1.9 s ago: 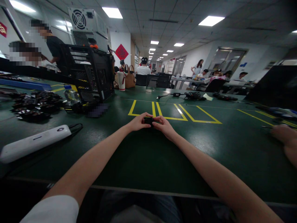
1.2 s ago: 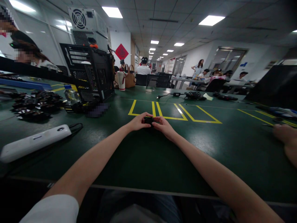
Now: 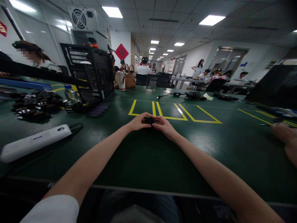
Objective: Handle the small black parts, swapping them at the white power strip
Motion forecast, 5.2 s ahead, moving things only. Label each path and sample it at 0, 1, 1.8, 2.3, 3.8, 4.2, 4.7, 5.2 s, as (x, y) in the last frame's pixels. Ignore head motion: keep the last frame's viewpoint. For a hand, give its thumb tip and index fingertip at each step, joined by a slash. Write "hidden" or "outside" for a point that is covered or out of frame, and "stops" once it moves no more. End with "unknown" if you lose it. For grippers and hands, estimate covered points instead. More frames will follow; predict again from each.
rounded black plastic part: (148, 121) (149, 120) (149, 121) (148, 121) (148, 121) (148, 120) (151, 120) (147, 144)
small black and grey part: (156, 122) (157, 123) (156, 122) (156, 122) (156, 123) (158, 127) (159, 125) (158, 149)
left hand: (151, 126)/(153, 117) (151, 126)/(153, 117) (151, 127)/(153, 117) (151, 127)/(153, 118) (151, 127)/(153, 117) (152, 123)/(153, 115) (156, 127)/(151, 113) (150, 155)/(153, 134)
right hand: (154, 125)/(154, 119) (154, 126)/(156, 121) (154, 127)/(154, 118) (154, 125)/(154, 118) (154, 128)/(155, 120) (155, 132)/(155, 121) (156, 128)/(157, 120) (156, 155)/(154, 141)

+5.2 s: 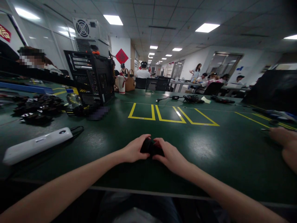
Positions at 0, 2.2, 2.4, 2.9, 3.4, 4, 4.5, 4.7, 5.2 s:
rounded black plastic part: (146, 146) hidden (109, 137) (149, 123) (147, 126) stops
small black and grey part: (157, 151) (212, 166) (191, 154) (155, 124) stops
right hand: (155, 157)/(153, 143) (204, 162)/(205, 157) (184, 152)/(183, 148) (152, 121)/(151, 120) (152, 127)/(151, 122) (153, 127)/(152, 123) (152, 130)/(152, 123) (152, 128)/(152, 123) (152, 127)/(153, 123)

